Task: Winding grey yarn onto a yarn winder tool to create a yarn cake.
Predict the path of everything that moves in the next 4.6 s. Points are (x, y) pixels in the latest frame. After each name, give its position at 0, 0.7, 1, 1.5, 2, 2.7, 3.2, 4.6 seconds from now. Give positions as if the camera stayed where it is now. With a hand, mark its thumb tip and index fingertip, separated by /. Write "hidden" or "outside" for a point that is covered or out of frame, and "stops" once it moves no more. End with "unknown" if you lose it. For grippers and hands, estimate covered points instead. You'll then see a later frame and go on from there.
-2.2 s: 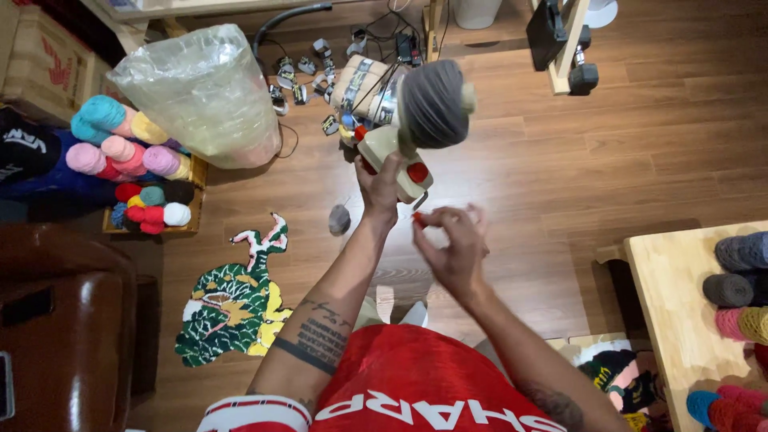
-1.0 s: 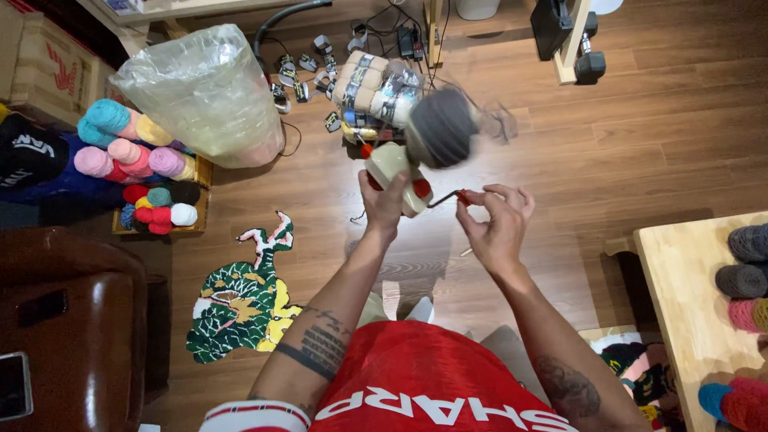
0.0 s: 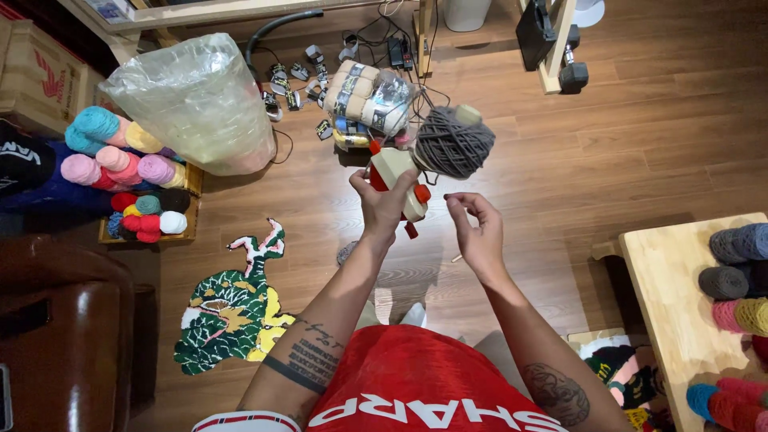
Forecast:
cream and red yarn winder: (400, 180) (406, 191) (403, 192) (398, 194) (395, 196) (398, 224) (383, 222) (371, 205)
grey yarn cake: (454, 143) (460, 155) (455, 148) (452, 156) (456, 168) (464, 253) (450, 258) (433, 209)
left hand: (419, 171)/(374, 172) (427, 178)/(384, 185) (417, 171)/(386, 185) (413, 172)/(389, 181) (410, 178)/(398, 181) (418, 245)/(412, 191) (400, 238)/(403, 187) (400, 207)/(375, 168)
right hand: (449, 199)/(446, 195) (430, 193)/(439, 194) (452, 198)/(453, 198) (489, 186)/(490, 191) (477, 215)/(481, 213) (476, 229)/(466, 202) (480, 214)/(481, 209) (485, 175)/(475, 174)

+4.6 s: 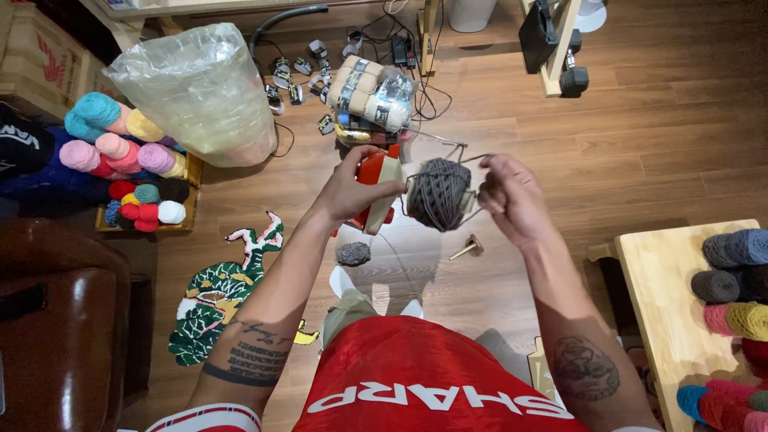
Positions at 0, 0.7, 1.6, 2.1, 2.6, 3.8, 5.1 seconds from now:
cream and red yarn winder: (379, 190) (355, 162) (343, 157) (318, 164) (307, 155) (293, 173) (297, 170)
grey yarn cake: (440, 194) (413, 126) (414, 153) (405, 181) (398, 160) (374, 178) (384, 187)
left hand: (409, 191)/(384, 154) (373, 140)/(352, 134) (366, 159)/(338, 111) (337, 166)/(340, 123) (329, 145)/(328, 118) (314, 164)/(312, 149) (317, 158)/(322, 139)
right hand: (492, 164)/(482, 162) (468, 256)/(477, 260) (471, 200)/(462, 193) (446, 136)/(439, 132) (450, 221)/(442, 207) (467, 172)/(474, 165) (427, 151)/(426, 153)

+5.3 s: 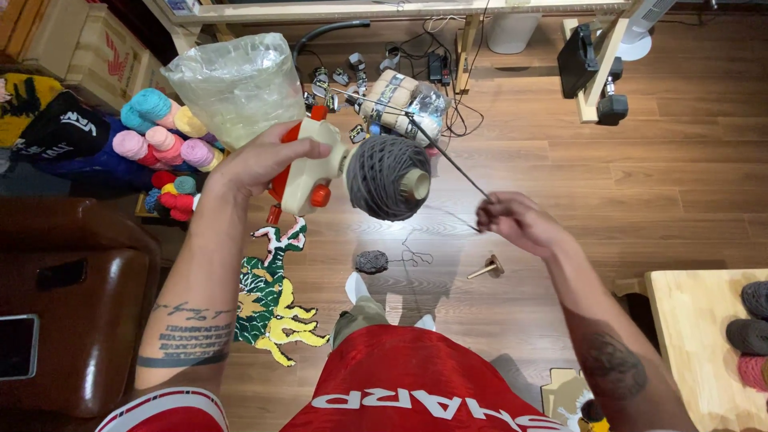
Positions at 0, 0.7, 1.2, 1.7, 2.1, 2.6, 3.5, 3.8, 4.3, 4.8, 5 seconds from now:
cream and red yarn winder: (310, 166) (324, 175) (316, 167) (340, 169) (335, 164) (343, 172) (347, 207) (342, 205) (351, 210) (342, 203) (350, 211)
grey yarn cake: (388, 176) (403, 183) (395, 188) (418, 194) (421, 190) (427, 188) (411, 180) (401, 178) (418, 209) (401, 181) (408, 189)
left hand: (329, 156)/(331, 141) (347, 162)/(345, 147) (338, 171)/(332, 128) (363, 176)/(358, 134) (356, 170)/(356, 126) (364, 152)/(368, 143) (354, 161)/(379, 175) (343, 162)/(368, 175) (358, 176)/(381, 188) (342, 168)/(365, 178) (350, 173)/(374, 184)
right hand: (489, 210)/(492, 213) (506, 223)/(502, 219) (495, 252)/(491, 249) (469, 157)/(464, 153) (442, 199)/(437, 185) (463, 146)/(454, 142) (467, 152)/(457, 146) (457, 173)/(438, 161) (447, 185)/(435, 184) (468, 172)/(456, 165) (450, 160)/(440, 151)

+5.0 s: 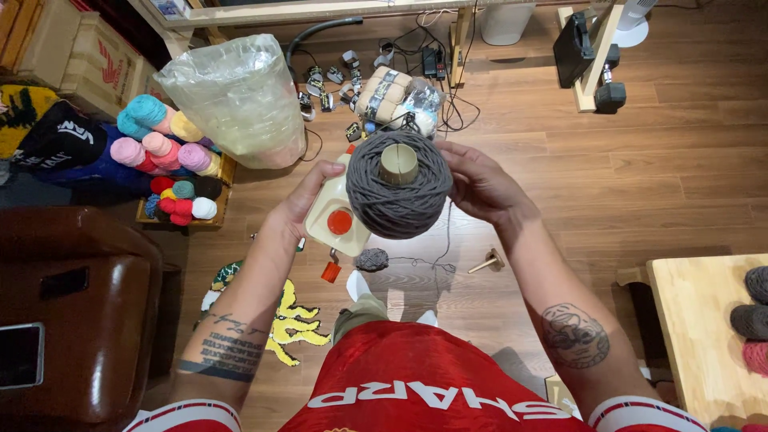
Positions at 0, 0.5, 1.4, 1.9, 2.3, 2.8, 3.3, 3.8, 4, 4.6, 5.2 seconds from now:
cream and red yarn winder: (341, 208) (342, 222) (345, 241) (356, 248) (372, 237) (392, 183) (397, 178) (393, 161) (398, 163) (403, 155) (408, 162)
grey yarn cake: (398, 184) (389, 189) (397, 235) (388, 206) (397, 180) (431, 123) (442, 130) (434, 97) (428, 92) (445, 93) (441, 93)
left hand: (339, 169)/(365, 180) (351, 173)/(380, 184) (362, 193)/(389, 206) (371, 190)/(394, 198) (376, 183)/(402, 186) (386, 166)/(392, 156) (403, 168)/(391, 152) (404, 143)/(386, 142) (404, 143)/(387, 137) (404, 138)/(390, 136) (409, 140)/(395, 143)
right hand: (438, 153)/(428, 145) (438, 162)/(430, 152) (412, 189)/(408, 186) (409, 192)/(406, 185) (399, 213)/(398, 203) (430, 215)/(407, 233) (451, 208)/(446, 202) (402, 228)/(410, 219) (417, 224)/(423, 215) (407, 224)/(408, 216) (423, 218)/(425, 209)

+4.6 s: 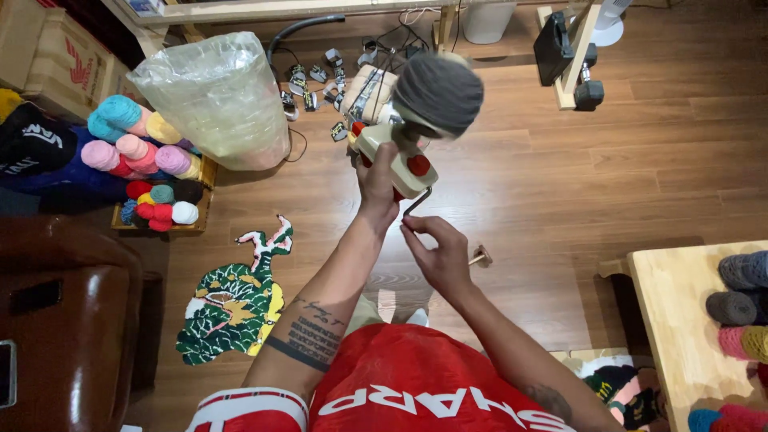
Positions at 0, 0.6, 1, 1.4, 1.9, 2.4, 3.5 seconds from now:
cream and red yarn winder: (396, 160) (402, 167) (397, 175) (400, 167) (403, 176) (382, 169) (397, 162)
grey yarn cake: (437, 95) (433, 96) (419, 105) (439, 105) (436, 110) (402, 93) (431, 93)
left hand: (396, 142)/(381, 140) (402, 144)/(386, 147) (395, 161)/(384, 161) (401, 150)/(385, 147) (404, 160)/(391, 153) (380, 158)/(367, 151) (401, 146)/(384, 138)
right hand: (402, 230)/(403, 221) (419, 224)/(421, 215) (460, 198)/(459, 188) (407, 240)/(406, 233) (467, 202)/(469, 197) (445, 189)/(444, 182) (409, 229)/(410, 223)

